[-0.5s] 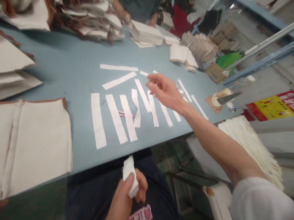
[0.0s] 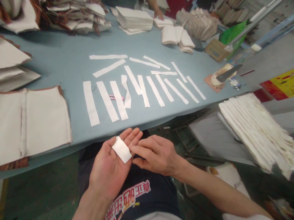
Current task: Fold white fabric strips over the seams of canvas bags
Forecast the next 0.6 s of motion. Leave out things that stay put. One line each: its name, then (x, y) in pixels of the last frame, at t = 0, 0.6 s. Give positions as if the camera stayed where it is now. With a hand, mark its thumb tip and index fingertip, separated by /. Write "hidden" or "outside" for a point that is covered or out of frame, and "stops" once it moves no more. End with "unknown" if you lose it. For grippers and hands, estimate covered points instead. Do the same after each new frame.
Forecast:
bunch of white fabric strips: (122, 150) (129, 150)
left hand: (117, 139)/(128, 129) (123, 139)/(136, 135)
right hand: (133, 157)/(130, 151) (137, 152)/(140, 163)

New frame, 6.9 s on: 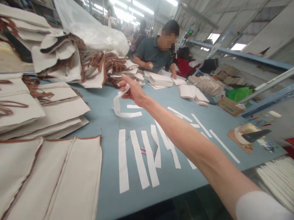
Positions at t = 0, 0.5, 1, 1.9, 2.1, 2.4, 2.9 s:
white fabric strip: (118, 109) (134, 116) stops
right hand: (122, 76)/(120, 87) (142, 105)/(147, 113) (186, 167)/(185, 176) outside outside outside outside

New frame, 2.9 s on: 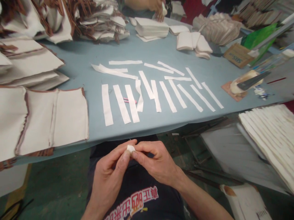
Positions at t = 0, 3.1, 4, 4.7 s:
bunch of white fabric strips: (130, 149) hidden (154, 145) (154, 141)
left hand: (131, 150)/(135, 143) (127, 34)/(126, 49) (153, 140)/(149, 146) (148, 139)/(146, 143)

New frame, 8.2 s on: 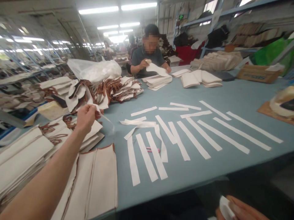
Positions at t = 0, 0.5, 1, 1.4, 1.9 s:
white fabric strip: (105, 117) (119, 133) (123, 141) stops
bunch of white fabric strips: hidden hidden outside outside (207, 215)
left hand: (99, 102)/(100, 106) (115, 144)/(116, 147) (117, 175)/(118, 162) outside outside

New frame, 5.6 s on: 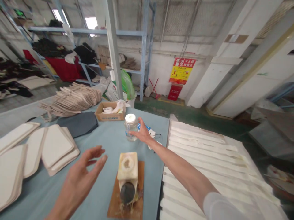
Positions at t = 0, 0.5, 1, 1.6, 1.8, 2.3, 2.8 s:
clear water jar: (131, 130) (138, 125) (137, 122) (131, 126) (129, 126) (107, 122) hidden
white jar lid: (130, 118) (134, 117) (120, 143) (104, 174) (102, 178) (102, 175) hidden
left hand: (106, 158)/(102, 152) (135, 120)/(135, 114) unknown

